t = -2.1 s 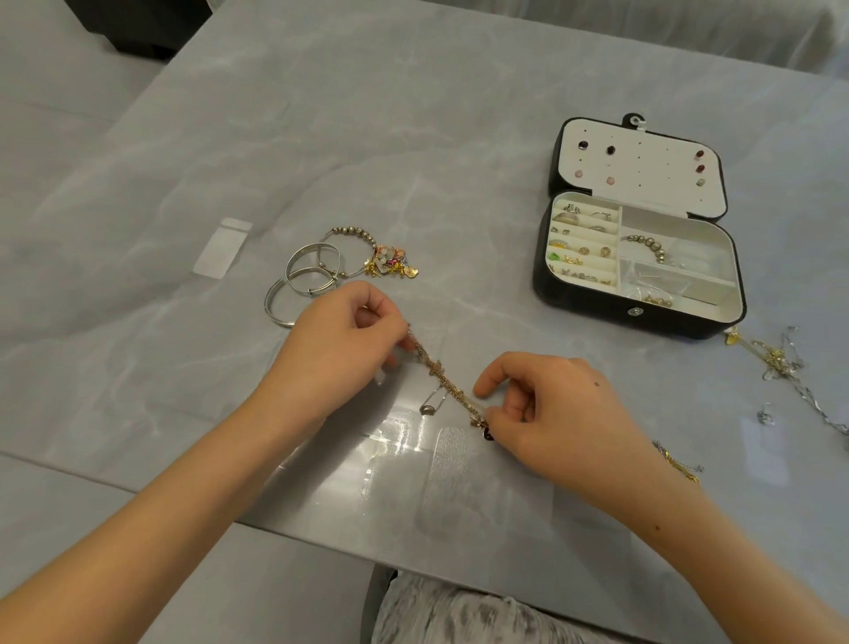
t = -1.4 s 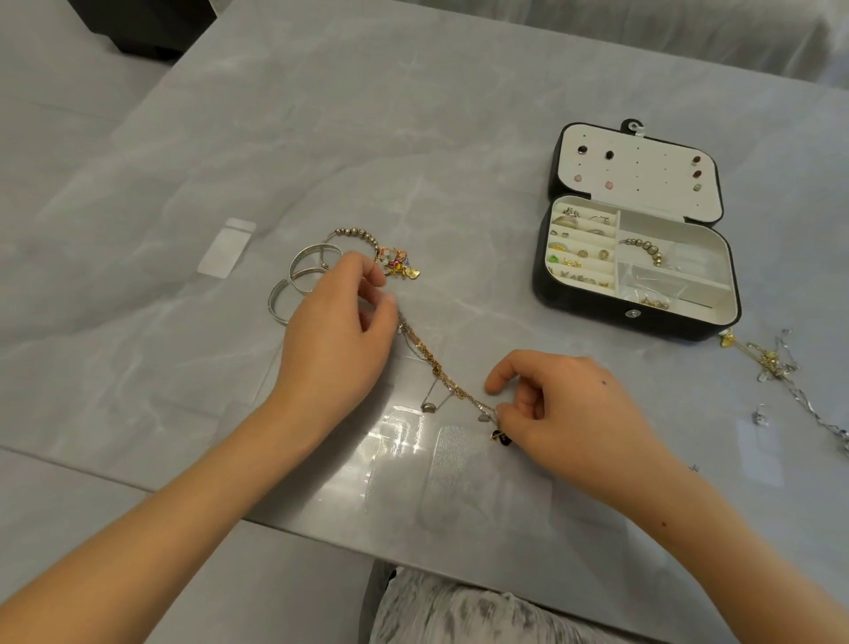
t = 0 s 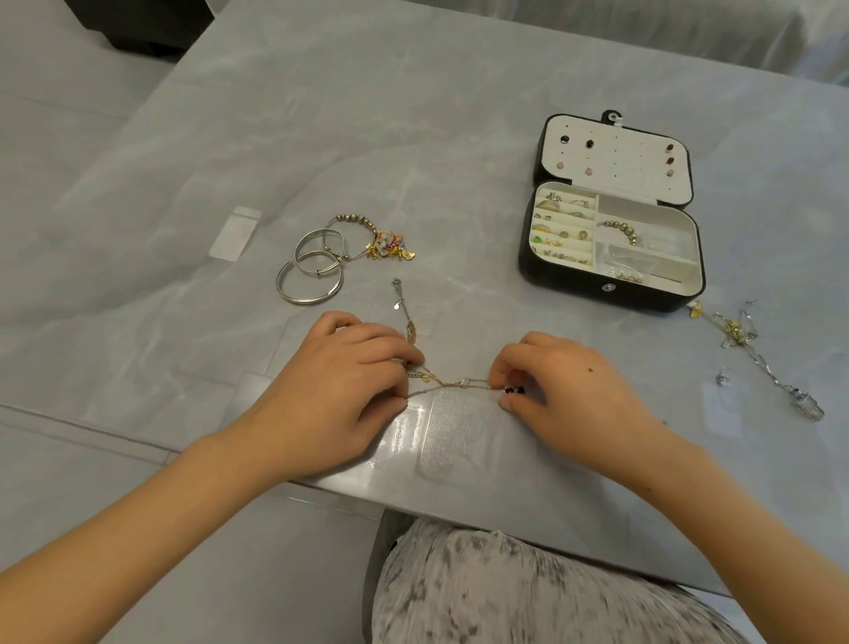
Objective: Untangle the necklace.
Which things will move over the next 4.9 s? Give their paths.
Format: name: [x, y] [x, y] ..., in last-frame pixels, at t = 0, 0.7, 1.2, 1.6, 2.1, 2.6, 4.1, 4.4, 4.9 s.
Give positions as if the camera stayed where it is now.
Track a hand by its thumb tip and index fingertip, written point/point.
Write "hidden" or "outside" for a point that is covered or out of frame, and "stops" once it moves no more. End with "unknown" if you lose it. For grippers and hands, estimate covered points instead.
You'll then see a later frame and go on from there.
tangled necklace chains with black swan pendant: [427, 376] [431, 381] [419, 381] [429, 383] [423, 378] [417, 374] [415, 356] [412, 355] [419, 347]
left hand: [410, 398]/[400, 405] [422, 387]/[419, 387] [397, 385]/[407, 396] [414, 385]/[405, 391] [409, 360]/[403, 374] [407, 347]/[408, 358] [428, 337]/[421, 336] [425, 337]/[425, 331] [418, 322]/[425, 330]
right hand: [497, 387]/[484, 375] [514, 385]/[489, 361] [518, 357]/[486, 339] [487, 395]/[476, 385] [451, 369]/[458, 375] [456, 393]/[455, 395] [422, 319]/[412, 312] [407, 337]/[398, 326] [430, 336]/[445, 326]

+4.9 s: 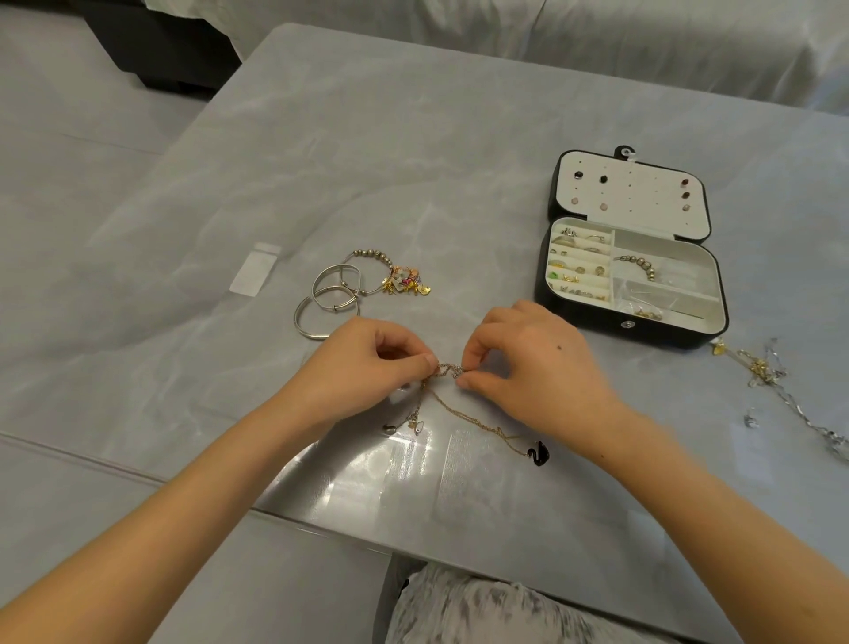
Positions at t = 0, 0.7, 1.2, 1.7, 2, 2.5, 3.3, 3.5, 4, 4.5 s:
tangled necklace chains with black swan pendant: [435, 385] [427, 381] [431, 392] [425, 377] [424, 367] [423, 371] [420, 374] [421, 373] [429, 372] [432, 389]
left hand: [435, 360]/[441, 367] [424, 352]/[438, 368] [444, 362]/[440, 367] [434, 337]/[438, 355] [414, 317]/[419, 341] [418, 348]/[430, 317] [428, 292]/[439, 313] [437, 302]/[459, 302] [425, 377]/[417, 364] [422, 392]/[427, 394]
right hand: [446, 373]/[461, 363] [426, 363]/[427, 371] [438, 367]/[431, 373] [448, 371]/[440, 379] [452, 372]/[446, 380] [450, 379]/[445, 386] [453, 376]/[444, 385] [461, 373]/[448, 381] [444, 358]/[444, 344] [449, 380]/[455, 379]

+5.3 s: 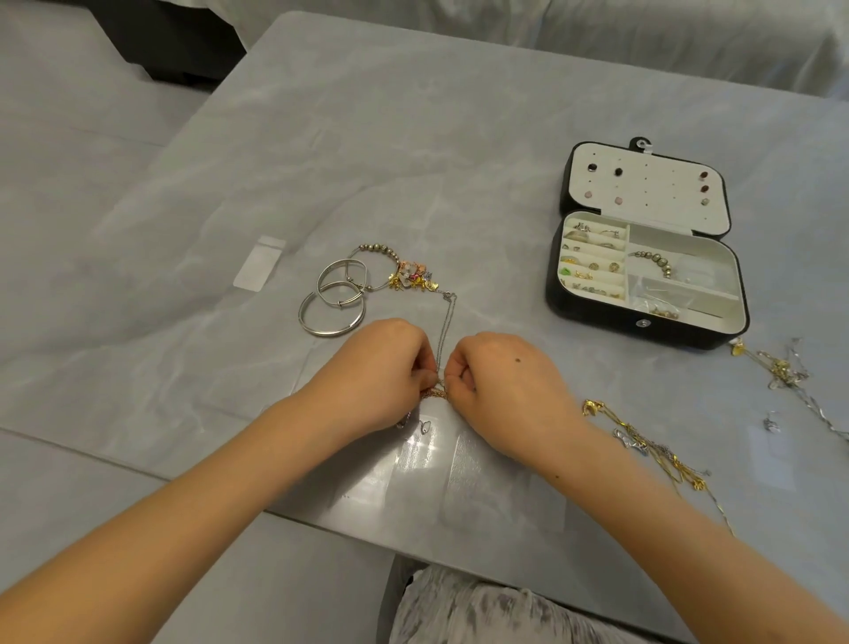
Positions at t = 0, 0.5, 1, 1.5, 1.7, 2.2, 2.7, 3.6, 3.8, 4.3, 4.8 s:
left hand: [434, 367]/[432, 369] [433, 355]/[437, 364] [430, 353]/[432, 358] [428, 355]/[430, 341] [428, 351]/[436, 347] [446, 358]/[449, 367] [439, 351]/[448, 363] [432, 327]/[435, 344] [425, 322]/[429, 340] stops
right hand: [451, 358]/[452, 367] [456, 360]/[449, 356] [440, 365]/[434, 375] [452, 373]/[446, 380] [452, 373]/[446, 380] [463, 364]/[458, 368] [467, 374]/[462, 379] [444, 339]/[428, 325] [439, 340]/[442, 337] [459, 323]/[455, 328] [467, 347]/[447, 315]

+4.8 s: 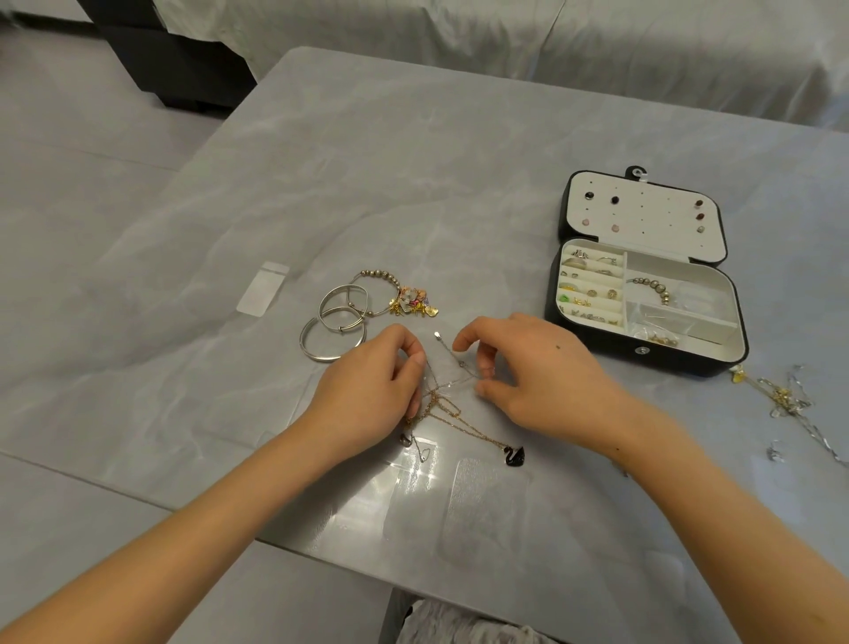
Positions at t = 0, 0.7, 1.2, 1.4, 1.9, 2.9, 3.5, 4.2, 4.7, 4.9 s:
right hand: [466, 373]/[446, 341] [458, 343]/[465, 352] [429, 371]/[430, 377] [431, 363]/[432, 372] [435, 356]/[436, 367] [426, 370]/[427, 376] [431, 370]/[434, 379] [442, 369]/[450, 363] [442, 362]/[436, 351] [442, 359]/[440, 358]

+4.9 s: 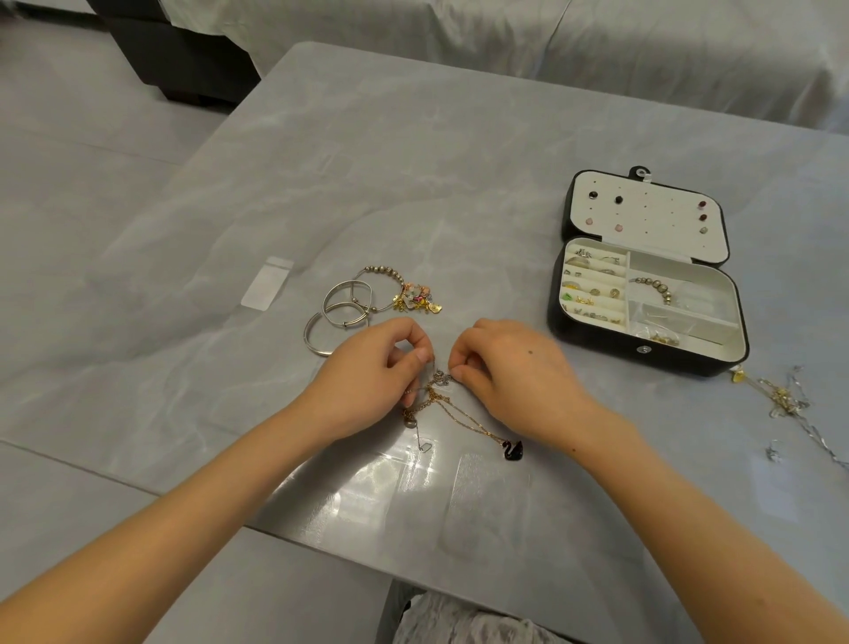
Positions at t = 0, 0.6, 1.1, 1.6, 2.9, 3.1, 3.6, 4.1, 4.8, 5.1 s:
tangled necklace chains with black swan pendant: [435, 393] [440, 384] [440, 374] [438, 374] [431, 403] [432, 400] [427, 404] [427, 411] stops
left hand: [430, 345]/[431, 360] [424, 343]/[425, 354] [420, 339]/[421, 348] [425, 359]/[418, 353] [394, 415]/[410, 397] [433, 398]/[423, 394] [410, 411]/[417, 411] [424, 426]/[421, 430] [417, 401]/[416, 409] [412, 403]/[415, 415]
right hand: [445, 355]/[444, 355] [531, 297]/[517, 304] [557, 252]/[546, 253] [510, 288]/[511, 264] [465, 413]/[475, 419] [440, 382]/[435, 390] [452, 389]/[435, 387] [465, 403]/[445, 394] [426, 405]/[431, 406] [424, 403]/[428, 405]

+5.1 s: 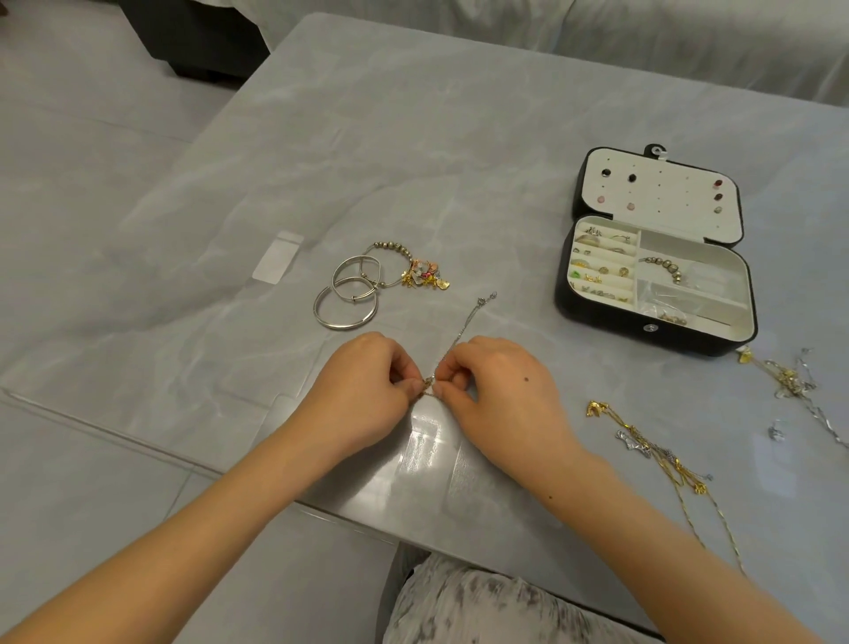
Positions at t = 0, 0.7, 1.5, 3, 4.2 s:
left hand: [418, 376]/[421, 388] [410, 371]/[414, 376] [411, 378]/[416, 384] [397, 382]/[399, 388] [375, 381]/[407, 385]
right hand: [430, 376]/[434, 378] [431, 376]/[431, 381] [423, 379]/[414, 388] [477, 399]/[457, 409] [429, 344]/[433, 344]

